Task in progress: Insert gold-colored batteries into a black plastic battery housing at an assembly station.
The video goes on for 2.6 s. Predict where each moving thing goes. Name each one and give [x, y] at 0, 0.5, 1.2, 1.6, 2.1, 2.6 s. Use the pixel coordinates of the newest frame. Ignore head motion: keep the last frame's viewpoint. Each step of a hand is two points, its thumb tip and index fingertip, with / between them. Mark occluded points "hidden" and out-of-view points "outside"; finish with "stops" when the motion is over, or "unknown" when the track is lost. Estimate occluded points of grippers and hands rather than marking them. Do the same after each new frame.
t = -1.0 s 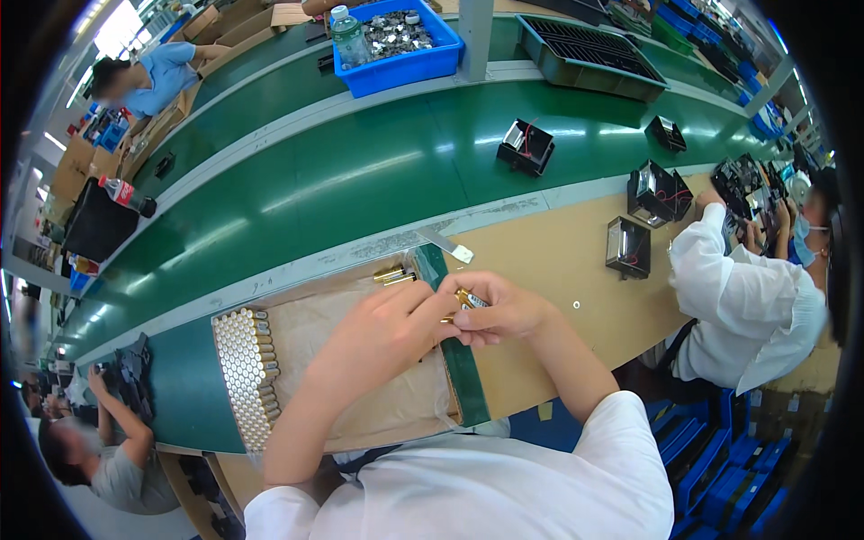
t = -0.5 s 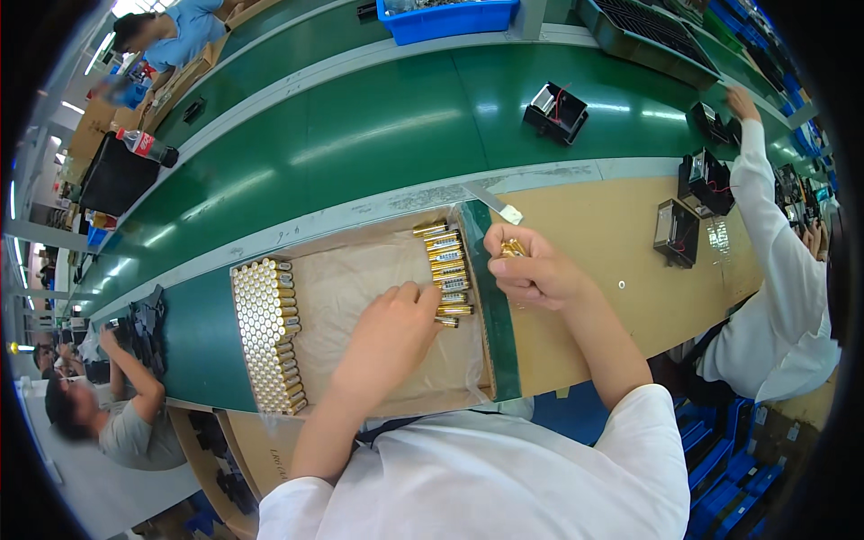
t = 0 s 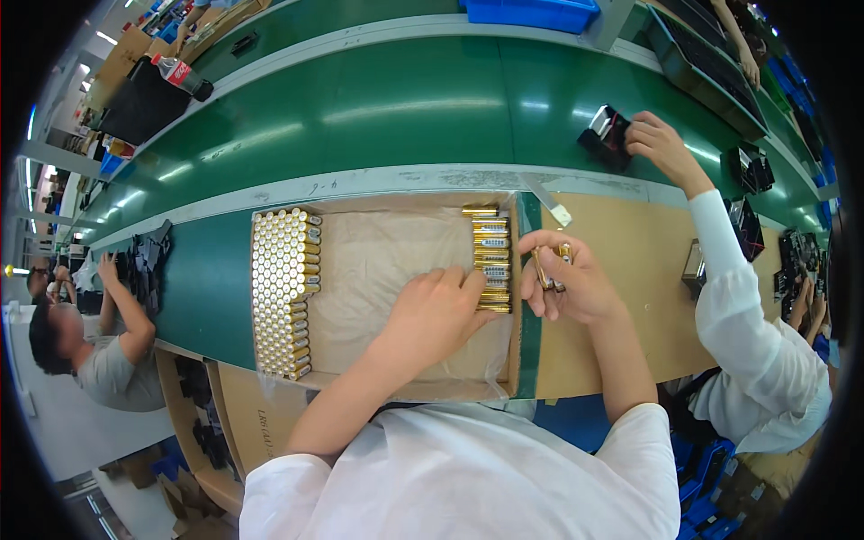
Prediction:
handful of gold batteries: [552, 267] [554, 244] [595, 230] stops
left hand: [479, 309]/[467, 293] [498, 278]/[485, 261] [577, 224]/[585, 202] [574, 222]/[583, 202] [573, 225]/[579, 201] [571, 225]/[576, 208]
right hand: [536, 253]/[516, 240] [563, 229]/[532, 210] [591, 220]/[586, 182] [586, 213]/[580, 171] stops

